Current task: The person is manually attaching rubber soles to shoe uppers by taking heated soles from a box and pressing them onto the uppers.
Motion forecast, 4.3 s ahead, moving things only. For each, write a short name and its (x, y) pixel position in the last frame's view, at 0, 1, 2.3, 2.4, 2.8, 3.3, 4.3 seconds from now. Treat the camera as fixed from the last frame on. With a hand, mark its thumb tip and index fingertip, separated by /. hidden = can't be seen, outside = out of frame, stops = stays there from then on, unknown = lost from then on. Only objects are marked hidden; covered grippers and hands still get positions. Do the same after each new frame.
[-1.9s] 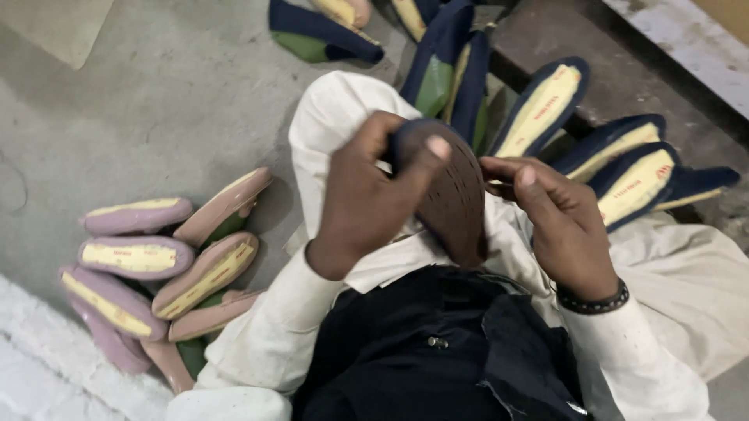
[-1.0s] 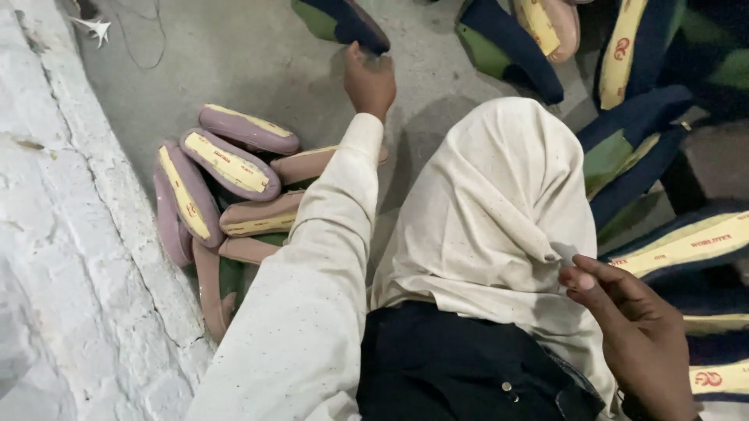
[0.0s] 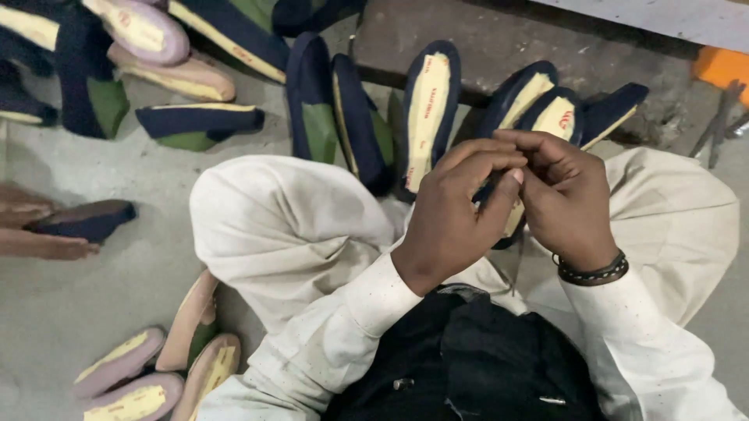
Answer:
navy shoe upper on green last: (548, 126) (548, 126) (548, 126) (548, 126) (535, 143) (518, 165) (179, 291)
brown rubber sole: hidden hidden outside outside (600, 151) (667, 199) (286, 273)
left hand: (515, 175)/(523, 156) outside outside (587, 6)/outside (615, 142)/(583, 112) (527, 225)/(484, 148) (99, 302)/(142, 216)
right hand: (510, 159)/(500, 135) outside unknown

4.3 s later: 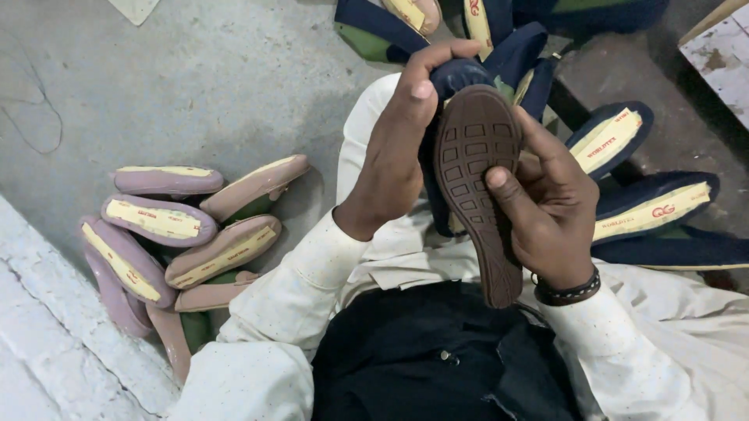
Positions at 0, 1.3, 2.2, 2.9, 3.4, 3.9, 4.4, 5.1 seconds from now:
navy shoe upper on green last: (442, 134) (448, 152) (457, 214) (455, 217) (449, 217) (486, 197) (507, 189) (514, 223)
brown rubber sole: (482, 187) (487, 201) (494, 228) (479, 235) (468, 231) (499, 223) (503, 223) (482, 225)
left hand: (425, 92)/(476, 54) (482, 110)/(488, 87) (423, 309)/(394, 252) (441, 304)/(422, 225) (436, 301)/(420, 226) (468, 278)/(456, 190) (540, 223)/(525, 142) (500, 114)/(524, 126)
right hand: (494, 174)/(519, 112) (494, 183)/(515, 119) (546, 202)/(579, 142) (519, 200)/(556, 178) (500, 191)/(528, 166) (533, 190)/(551, 169) (524, 214)/(533, 221) (555, 146)/(535, 116)

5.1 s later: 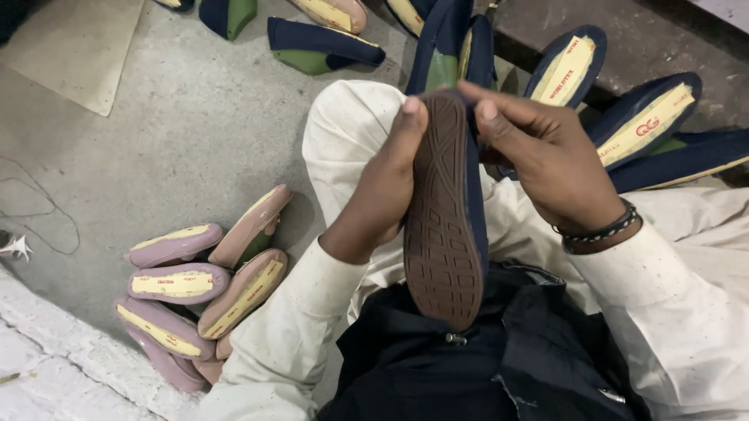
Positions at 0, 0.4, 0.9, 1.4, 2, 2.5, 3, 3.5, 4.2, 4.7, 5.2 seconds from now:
navy shoe upper on green last: (474, 199) (453, 204) (444, 198) (440, 182) (446, 197) (436, 209) (439, 202) (454, 186) (443, 189) (451, 190) (494, 198)
brown rubber sole: (442, 210) (435, 228) (430, 215) (427, 201) (421, 201) (412, 212) (416, 208) (427, 197) (419, 200) (426, 199) (474, 210)
left hand: (417, 102)/(458, 99) (423, 167)/(413, 126) (428, 184)/(398, 150) (423, 168)/(396, 152) (410, 149)/(393, 154) (412, 208)/(401, 192) (444, 221)/(423, 190) (471, 227)/(439, 190) (456, 205)/(416, 188) (471, 235)/(408, 172) (466, 214)/(458, 136)
right hand: (479, 115)/(459, 89) (446, 217)/(454, 165) (433, 218)/(446, 215) (429, 198)/(446, 152) (416, 148)/(434, 145) (459, 182)/(436, 178) (441, 302)/(451, 193) (466, 265)/(480, 202) (448, 257)/(467, 210) (421, 120)/(427, 83) (512, 269)/(520, 226)

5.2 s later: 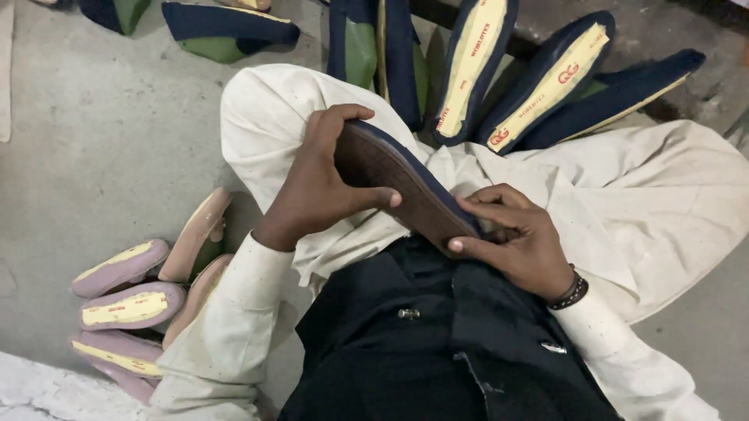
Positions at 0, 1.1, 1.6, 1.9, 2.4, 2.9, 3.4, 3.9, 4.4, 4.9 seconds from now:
navy shoe upper on green last: (424, 175) (421, 178) (428, 171) (435, 167) (464, 162) (494, 157) (447, 141) (423, 147) (139, 100) (40, 95)
brown rubber sole: (406, 191) (408, 201) (423, 214) (437, 217) (465, 230) (458, 151) (461, 190) (445, 196) (116, 59) (59, 79)
left hand: (396, 198)/(375, 117) (428, 198)/(399, 140) (424, 175)/(423, 143) (423, 150)/(439, 148) (438, 106)/(441, 144) outside/(376, 89) (478, 157)/(473, 104) (456, 151)/(448, 126) (61, 114)/(83, 134) (115, 113)/(122, 124)
right hand: (455, 243)/(457, 198) (421, 209)/(438, 182) (422, 197)/(439, 167) (426, 174)/(446, 159) (458, 69)/(460, 132) (456, 249)/(467, 156) (510, 135)/(479, 92) (474, 117)/(449, 105) (408, 155)/(405, 123) (363, 196)/(352, 168)

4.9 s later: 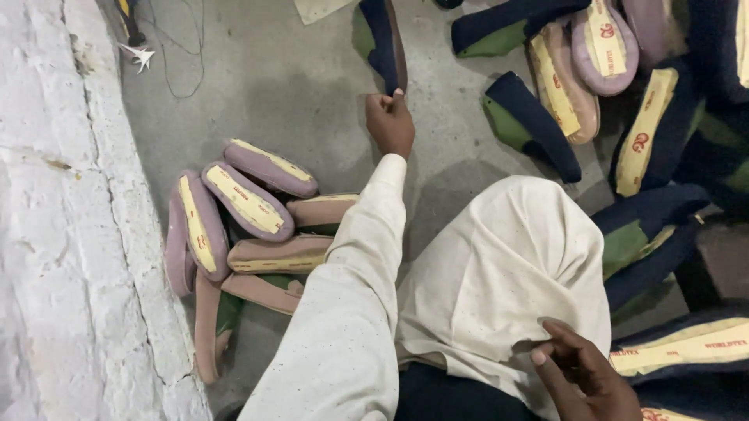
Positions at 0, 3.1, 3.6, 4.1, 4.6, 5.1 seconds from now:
navy shoe upper on green last: (679, 349) (679, 349) (679, 349) (717, 346) (711, 347) (662, 353)
left hand: (397, 92)/(391, 100) outside outside (725, 397)/(722, 303) (730, 370)/(718, 333) (724, 344)/(731, 273)
right hand: (536, 357)/(545, 326) outside outside outside outside outside

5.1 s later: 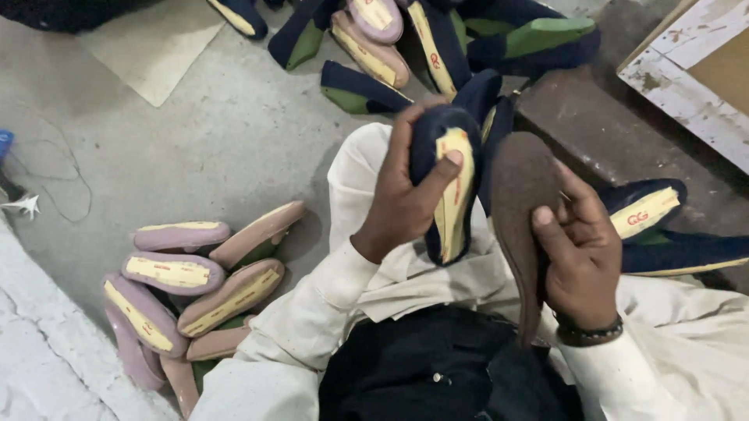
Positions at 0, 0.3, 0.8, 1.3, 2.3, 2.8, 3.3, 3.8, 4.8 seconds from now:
navy shoe upper on green last: (448, 184) (416, 169) (414, 185) (412, 167) (395, 176) (434, 227) (418, 228) (416, 227) (463, 207)
brown rubber sole: (524, 228) (457, 220) (449, 219) (451, 227) (402, 214) (460, 248) (439, 242) (433, 242) (461, 240)
left hand: (456, 151)/(440, 105) (430, 140)/(431, 97) (402, 142)/(442, 116) (439, 147)/(442, 127) (326, 167)/(328, 158) (423, 322)/(402, 245) (414, 319)/(397, 245) (410, 316)/(394, 245) (480, 245)/(467, 180)
right hand: (540, 211)/(556, 162) (470, 204)/(483, 157) (458, 203)/(474, 151) (455, 208)/(472, 158) (457, 251)/(460, 192) (493, 215)/(515, 174) (461, 203)/(473, 169) (456, 199)/(467, 165) (482, 235)/(489, 235)

